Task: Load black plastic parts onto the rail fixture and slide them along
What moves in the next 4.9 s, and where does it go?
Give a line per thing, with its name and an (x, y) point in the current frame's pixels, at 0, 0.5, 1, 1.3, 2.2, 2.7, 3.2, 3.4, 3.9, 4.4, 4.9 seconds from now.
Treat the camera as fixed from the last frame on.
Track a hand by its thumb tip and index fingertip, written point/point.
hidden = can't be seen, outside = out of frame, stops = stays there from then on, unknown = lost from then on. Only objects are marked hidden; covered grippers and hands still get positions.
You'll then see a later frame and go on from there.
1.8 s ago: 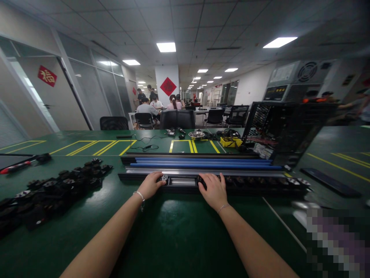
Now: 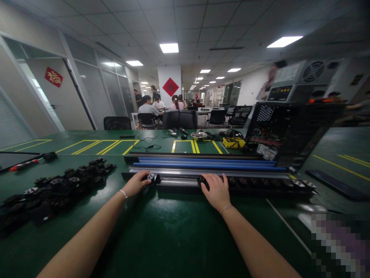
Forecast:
black plastic socket module: (202, 181) (202, 181) (202, 181) (202, 181) (199, 182) (195, 182) (191, 182) (190, 182) (187, 182) (185, 182) (184, 182)
left hand: (150, 180)/(151, 174) (98, 173)/(90, 171) (77, 172)/(59, 172) (84, 167)/(68, 164) (171, 196)/(173, 181) (171, 196)/(174, 182) (171, 197)/(174, 182) (171, 199)/(175, 183) (176, 204)/(185, 188) (187, 203)/(190, 181) (186, 197)/(188, 180)
right hand: (204, 183)/(202, 176) (204, 183)/(202, 176) (204, 183)/(202, 176) (204, 183)/(203, 177) (203, 185)/(201, 179) (201, 188)/(198, 179) (198, 192)/(193, 180) (197, 193)/(191, 180) (194, 198)/(188, 181) (197, 196)/(190, 179) (196, 196)/(189, 183)

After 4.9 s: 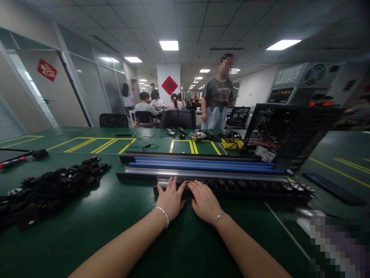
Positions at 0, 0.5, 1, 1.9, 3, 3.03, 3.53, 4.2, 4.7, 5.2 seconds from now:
black plastic socket module: (182, 184) (179, 183) (174, 181) (166, 180) (160, 180) (159, 180) (155, 179) (102, 163) hidden hidden
left hand: (184, 200)/(186, 182) (183, 199)/(186, 182) (179, 197)/(181, 182) (171, 196)/(172, 181) (164, 195)/(165, 181) (164, 195)/(165, 181) (159, 194)/(161, 180) (110, 172)/(108, 163) unknown

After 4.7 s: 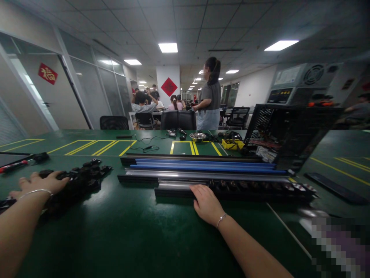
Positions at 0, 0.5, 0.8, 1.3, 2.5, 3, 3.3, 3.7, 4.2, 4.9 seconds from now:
black plastic socket module: hidden hidden hidden (210, 184) (204, 184) (199, 185) (197, 186) (195, 186) (191, 186) (187, 185)
right hand: (196, 200)/(189, 188) (196, 200)/(189, 187) (198, 195)/(190, 186) (208, 186)/(208, 178) (204, 188)/(205, 180) (201, 190)/(200, 182) (200, 191)/(199, 183) (199, 193)/(196, 185) (198, 196)/(194, 187) (197, 200)/(191, 186)

